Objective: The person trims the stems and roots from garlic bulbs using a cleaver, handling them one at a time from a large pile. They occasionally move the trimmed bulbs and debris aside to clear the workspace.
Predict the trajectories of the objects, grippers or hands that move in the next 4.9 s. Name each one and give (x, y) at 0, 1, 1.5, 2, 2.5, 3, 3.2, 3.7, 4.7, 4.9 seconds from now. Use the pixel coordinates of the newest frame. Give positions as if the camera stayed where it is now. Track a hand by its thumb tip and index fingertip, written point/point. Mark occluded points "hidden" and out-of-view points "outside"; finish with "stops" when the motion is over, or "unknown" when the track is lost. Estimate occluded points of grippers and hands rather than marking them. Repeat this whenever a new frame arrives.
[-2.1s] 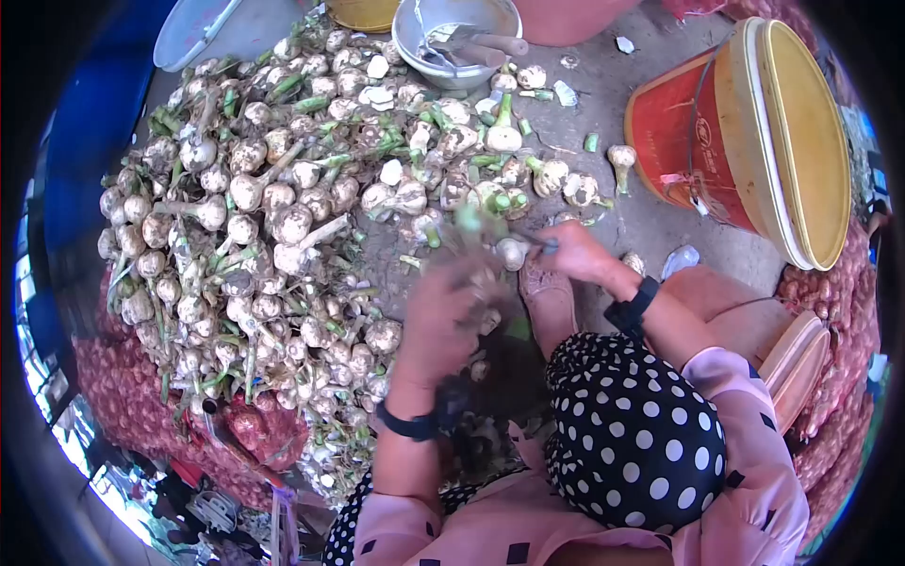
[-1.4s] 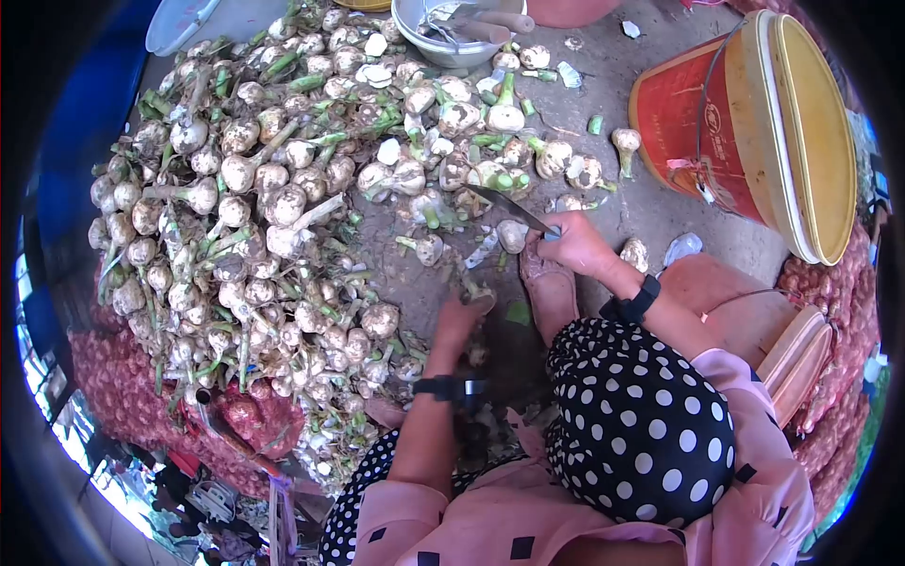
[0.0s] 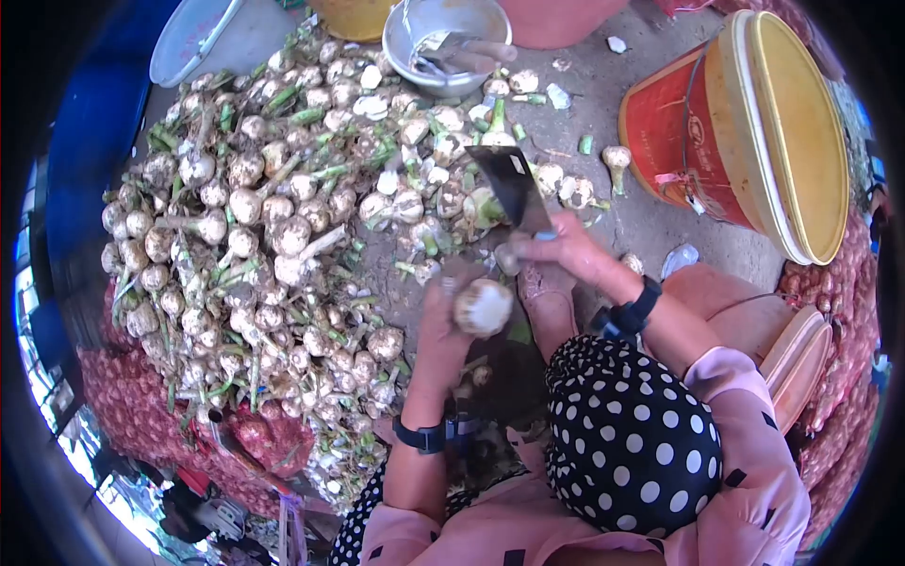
cleaver: (512, 187) (521, 215) (504, 252) (455, 332) (464, 337) (512, 178) (474, 256) (539, 184) (468, 323) (529, 188)
garlic bulb with green stub: (484, 307) (484, 207) stops
muddy garlic bulb: (385, 342) (404, 330) (410, 327) (448, 290) (454, 302) (491, 274) (473, 295) (447, 306) hidden hidden
large garlic bulb: hidden hidden hidden hidden hidden hidden hidden hidden (456, 299) (486, 307)
left hand: (477, 313)/(473, 273) (400, 350)/(391, 326) (431, 333)/(387, 317) (461, 309)/(435, 282) (470, 332)/(456, 307) (451, 283)/(439, 252) (451, 292)/(446, 263) (391, 358)/(375, 335) (473, 338)/(470, 318) (495, 323)/(486, 277)
right hand: (516, 250)/(514, 246) (531, 257)/(527, 252) (514, 276)/(509, 268) (511, 306)/(506, 290) (521, 304)/(514, 286) (510, 232)/(496, 226) (506, 269)/(507, 261) (543, 235)/(538, 235) (524, 287)/(519, 271) (533, 243)/(528, 239)

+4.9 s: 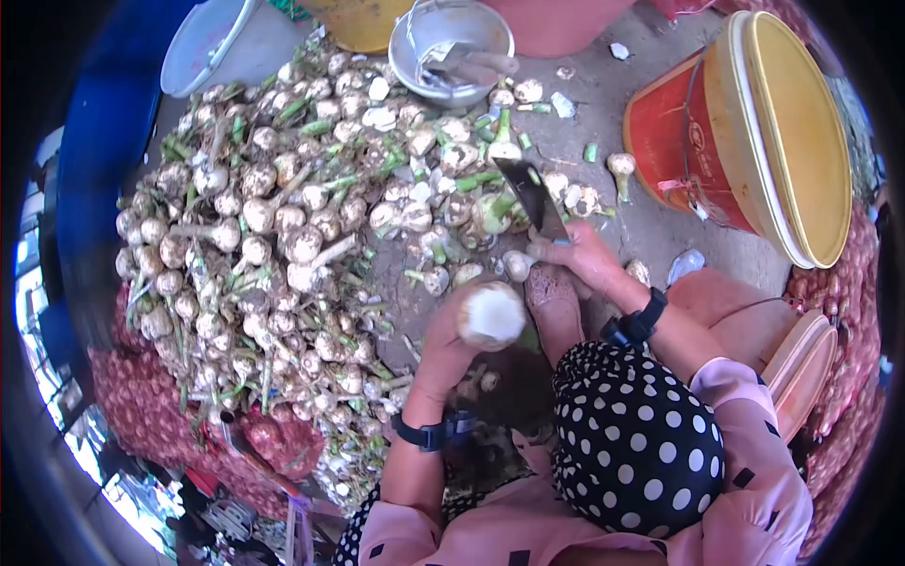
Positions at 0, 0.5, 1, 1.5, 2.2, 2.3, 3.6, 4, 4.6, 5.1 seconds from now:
cleaver: (533, 198) (583, 171) (583, 184) (550, 207) (517, 223) (509, 231) (460, 334) (545, 216) (531, 252) (508, 245)
large garlic bulb: (491, 314) (469, 282) (469, 282) (469, 282) hidden hidden hidden hidden hidden hidden
white garlic bulb: hidden (493, 315) (493, 315) (495, 316) (446, 270) (450, 276) (441, 271) stops
long-stemmed garlic bulb: hidden hidden hidden hidden hidden hidden hidden hidden (425, 392) (456, 348)
left hand: (499, 330)/(490, 285) (472, 307)/(446, 287) (478, 342)/(456, 317) (516, 333)/(516, 320) (427, 366)/(403, 358) (435, 370)/(412, 364) (460, 306)/(458, 289) (470, 340)/(458, 303) (404, 398)/(400, 385) (454, 335)/(471, 317)
right hand: (537, 252)/(532, 248) (550, 221)/(548, 219) (557, 234)/(557, 233) (537, 255)/(538, 254) (539, 263)/(534, 258) (534, 268)/(530, 264) (525, 304)/(508, 287) (556, 239)/(552, 227) (530, 271)/(531, 264) (518, 288)/(514, 280)

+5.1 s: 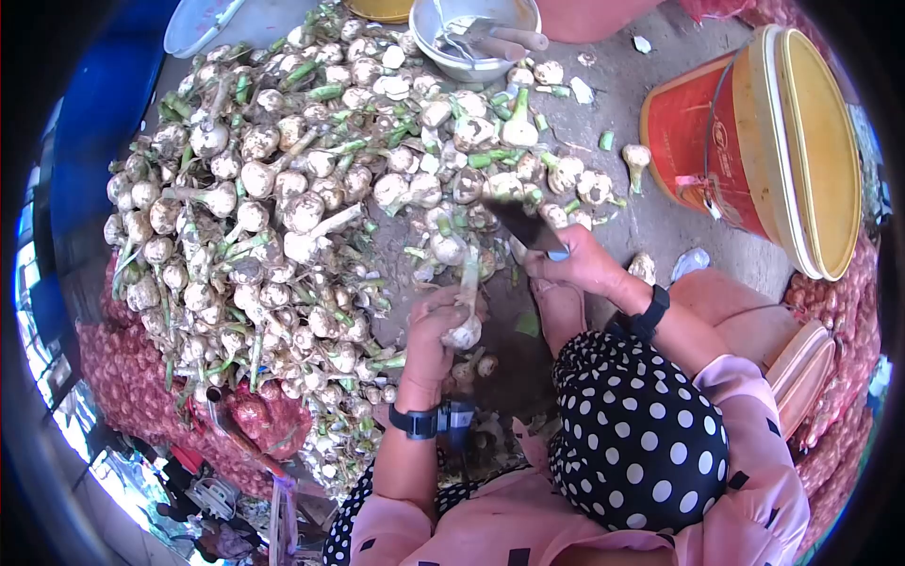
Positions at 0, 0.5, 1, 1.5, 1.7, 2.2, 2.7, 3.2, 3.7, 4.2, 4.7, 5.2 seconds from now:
cleaver: (523, 225) (493, 368) (503, 232) (536, 233) (518, 255) (473, 326) (486, 274) (548, 183) (522, 253) (511, 204) (464, 312) (501, 225)
long-stemmed garlic bulb: (461, 330) (452, 260) (490, 329) (469, 229) stops
garlic bulb with green stem: hidden (414, 356) (414, 356) (416, 355) (416, 336) (463, 292) (497, 323) (494, 207) (475, 191) stops
large garlic bulb: hidden hidden hidden hidden hidden hidden hidden hidden (412, 348) (467, 305) (453, 272) (491, 320)
left hand: (463, 316)/(482, 298) (477, 275)/(487, 264) (481, 320)/(478, 292) (410, 369)/(406, 342) (416, 352)/(409, 329) (465, 329)/(456, 309) (513, 337)/(497, 304) (416, 327)/(403, 293) (420, 351)/(409, 347) (484, 304)/(482, 276) (461, 293)/(461, 271) (483, 318)/(481, 290)
right hand: (531, 270)/(527, 262) (534, 311)/(516, 297) (549, 252)/(544, 239) (545, 252)/(539, 245) (536, 271)/(531, 263) (536, 303)/(524, 284) (533, 276)/(535, 267) (562, 232)/(557, 227) (527, 268)/(523, 261) (523, 264)/(522, 261) (528, 290)/(532, 275) (546, 244)/(542, 233)

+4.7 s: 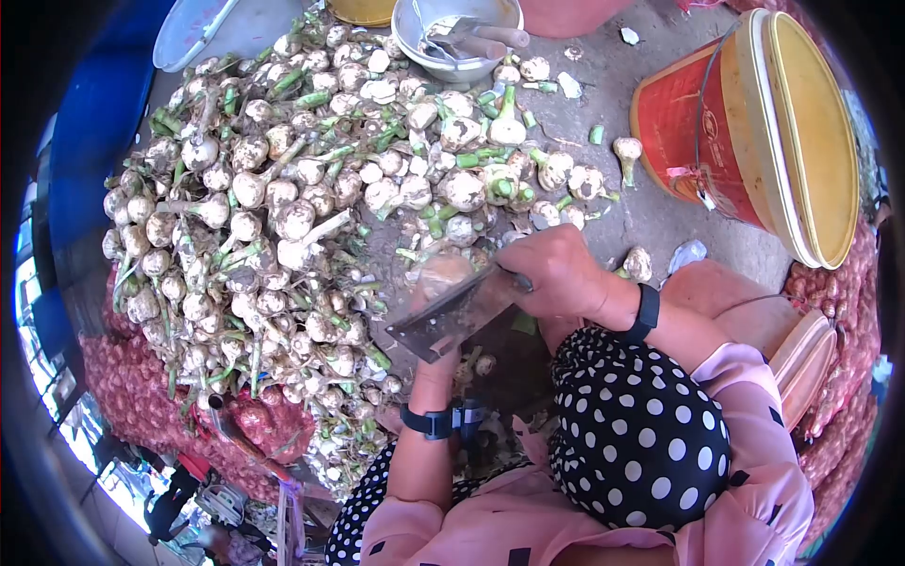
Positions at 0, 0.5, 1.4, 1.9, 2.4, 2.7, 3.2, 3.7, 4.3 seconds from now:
cleaver: (452, 314) (489, 225) (492, 264) (506, 203) (489, 262) (453, 320) (549, 190) (535, 243) (483, 207)
large garlic bulb: (445, 273) (485, 319) (399, 165) stops
white garlic bulb: hidden hidden (475, 349) (475, 303) (451, 262) (450, 269) (494, 266) (496, 145) (496, 145)
small garlic bulb: hidden hidden hidden hidden hidden hidden hidden (439, 374) (466, 305)
left hand: (451, 294)/(451, 273) (473, 318)/(470, 291) (469, 344)/(471, 340) (483, 298)/(488, 281) (469, 277)/(466, 257) (461, 284)/(447, 255) (467, 311)/(433, 248) (438, 360)/(428, 355) (481, 308)/(472, 281)
right hand: (517, 290)/(520, 274) (535, 243)/(531, 231) (519, 278)/(518, 269) (501, 271)/(502, 263) (496, 271)/(498, 257) (519, 288)/(505, 268) (562, 209)/(561, 202) (527, 258)/(523, 248) (502, 265)/(501, 262)

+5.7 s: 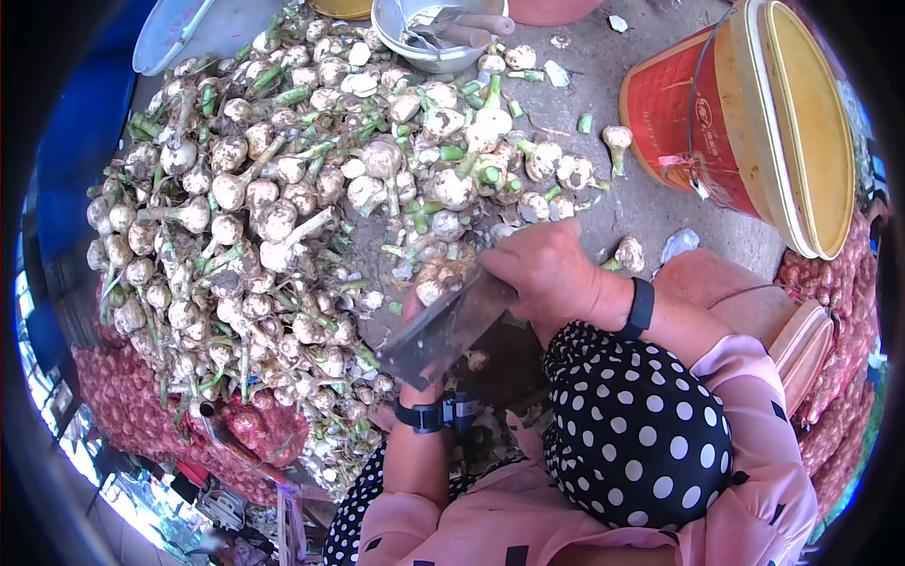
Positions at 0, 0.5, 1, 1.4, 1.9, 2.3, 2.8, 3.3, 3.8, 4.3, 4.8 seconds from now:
cleaver: (445, 330) (502, 183) (437, 310) (451, 216) (451, 345) (468, 237) (512, 232) (442, 316) (471, 347) (444, 334) (530, 162)
white garlic bulb: hidden hidden hidden (464, 290) (409, 277) (455, 310) (481, 136) stops
garlic bulb with green stem: hidden hidden hidden hidden hidden hidden (467, 334) (460, 307) (449, 265) (444, 286) (504, 252)
left hand: (430, 300)/(438, 273) (423, 351)/(414, 350) (431, 320)/(439, 318) (468, 289)/(453, 268) (420, 293)/(424, 264) (465, 320)/(444, 279) (485, 350)/(463, 349) (451, 316)/(441, 300) (445, 283)/(447, 270) (463, 306)/(440, 272) (476, 338)/(425, 284)
right hand: (510, 284)/(508, 267) (530, 225)/(530, 214) (485, 286)/(485, 275) (482, 267)/(482, 250) (505, 306)/(505, 288) (522, 244)/(521, 234) (516, 241)/(514, 230) (493, 285)/(496, 275) (487, 289)/(478, 278) (502, 296)/(504, 282) (542, 212)/(538, 198)

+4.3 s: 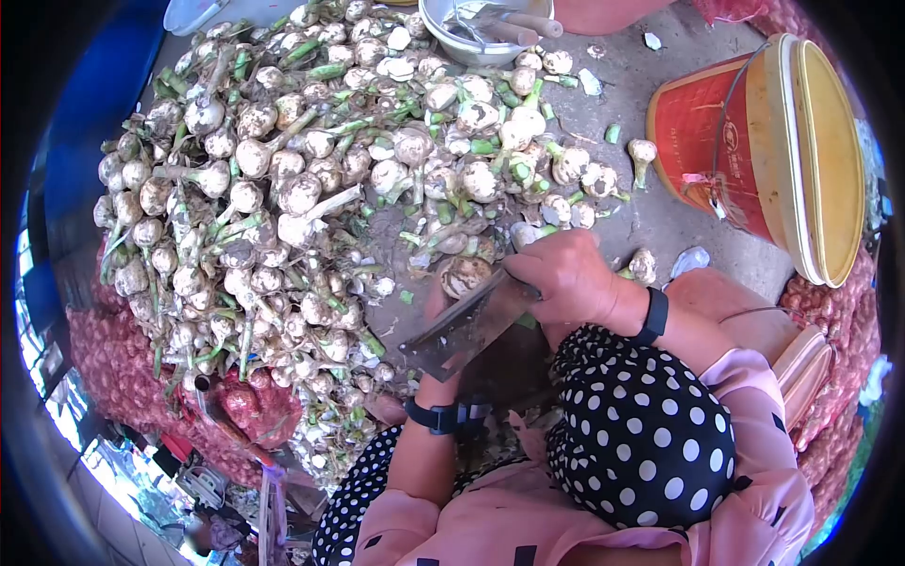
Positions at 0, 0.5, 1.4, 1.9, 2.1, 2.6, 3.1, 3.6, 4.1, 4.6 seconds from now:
cleaver: (467, 324) (563, 164) (466, 326) (488, 206) (487, 244) (535, 194) (485, 262) (470, 334) (482, 308) (542, 161)
garlic bulb with green stem: (465, 277) (528, 250) (516, 211) (516, 211) (516, 211) (516, 211) (516, 211) (516, 211) (516, 211) hidden
small garlic bulb: hidden hidden (465, 287) (475, 295) (479, 318) (491, 229) (500, 312) hidden hidden hidden
large muddy garlic bulb: hidden hidden hidden hidden hidden hidden (375, 306) (458, 286) (457, 286) (514, 272)
left hand: (488, 297)/(466, 262) (494, 332)/(448, 273) (482, 315)/(464, 286) (480, 325)/(471, 269) (484, 319)/(490, 292) (396, 329)/(376, 322) (395, 318)/(391, 308) (473, 316)/(457, 289) (483, 335)/(489, 307) (478, 258)/(450, 224)
right hand: (528, 291)/(533, 276) (570, 213)/(567, 200) (527, 295)/(528, 282) (533, 244)/(528, 232) (512, 264)/(507, 251) (550, 244)/(544, 240) (517, 276)/(517, 269) (526, 302)/(531, 289) (536, 278)/(535, 266) (530, 220)/(517, 228)

